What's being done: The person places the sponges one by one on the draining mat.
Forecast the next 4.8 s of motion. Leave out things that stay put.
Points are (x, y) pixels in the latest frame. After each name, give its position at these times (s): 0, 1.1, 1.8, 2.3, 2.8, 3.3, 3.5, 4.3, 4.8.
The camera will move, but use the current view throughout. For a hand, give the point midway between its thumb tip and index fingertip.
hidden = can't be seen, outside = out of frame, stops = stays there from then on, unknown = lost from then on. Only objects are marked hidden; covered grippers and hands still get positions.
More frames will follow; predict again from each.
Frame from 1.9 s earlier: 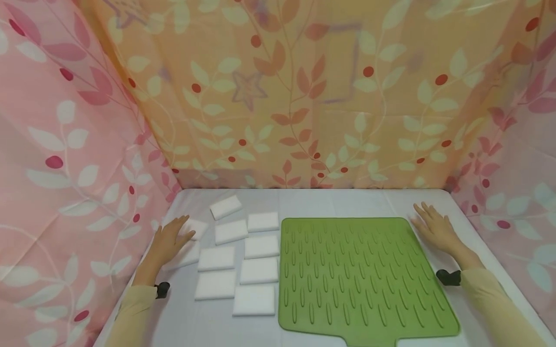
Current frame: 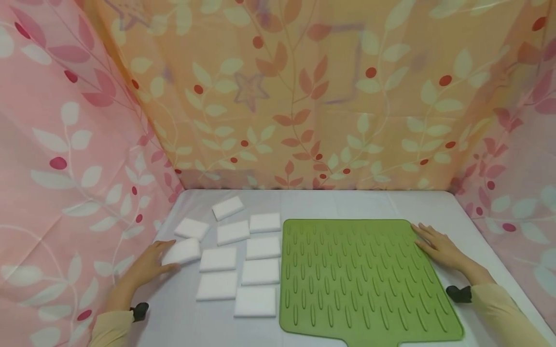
white rectangular sponge: (182, 252) (217, 235) (245, 227) (263, 225) (278, 223) (290, 225) (295, 224) (302, 226) (301, 227)
left hand: (173, 257) (211, 238) (240, 229) (260, 227) (272, 225) (285, 226) (290, 225) (298, 227) (297, 228)

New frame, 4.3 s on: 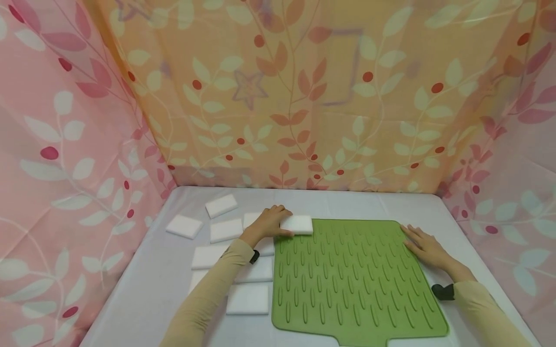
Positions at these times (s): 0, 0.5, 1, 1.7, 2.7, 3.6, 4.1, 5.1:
left hand: (292, 226) (291, 227) (287, 225) (265, 224) (217, 220) (193, 229) (186, 229) (182, 227)

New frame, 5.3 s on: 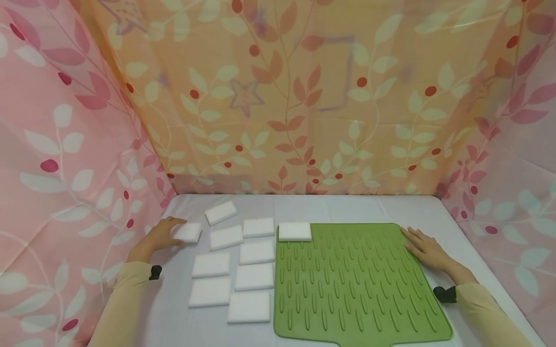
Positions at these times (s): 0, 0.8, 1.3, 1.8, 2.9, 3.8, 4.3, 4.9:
white rectangular sponge: (186, 232) (196, 228) (204, 228) (217, 228) (247, 233) (278, 242) (292, 249) (297, 253)
left hand: (183, 234) (193, 230) (202, 230) (216, 231) (246, 235) (278, 244) (292, 250) (298, 254)

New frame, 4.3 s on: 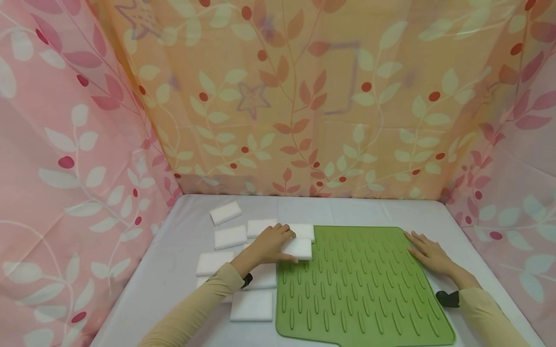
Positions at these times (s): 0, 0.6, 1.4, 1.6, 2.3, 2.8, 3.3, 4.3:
left hand: (295, 251) (301, 255) (301, 255) (301, 255) (300, 253) (288, 249) (269, 247) (239, 273)

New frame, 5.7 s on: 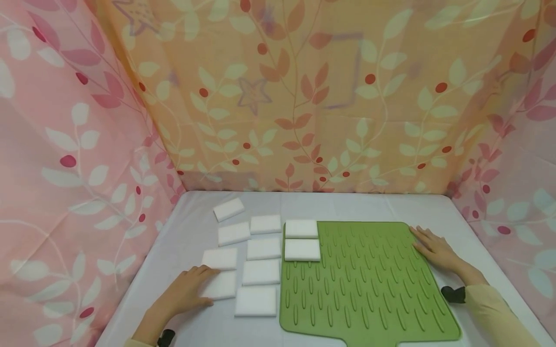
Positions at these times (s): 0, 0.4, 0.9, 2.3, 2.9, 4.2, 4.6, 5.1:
white rectangular sponge: (218, 285) (214, 283) (219, 275) (269, 263) (285, 266) (303, 275) stops
left hand: (214, 289) (212, 287) (216, 278) (267, 266) (283, 268) (302, 277) stops

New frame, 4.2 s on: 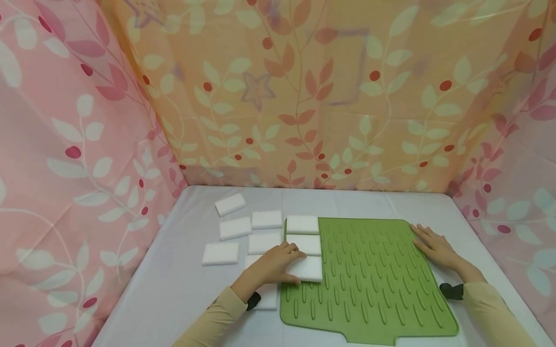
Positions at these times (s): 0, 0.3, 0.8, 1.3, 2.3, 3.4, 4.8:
left hand: (303, 272) (303, 272) (303, 273) (290, 266) (258, 286) (221, 264) (208, 260)

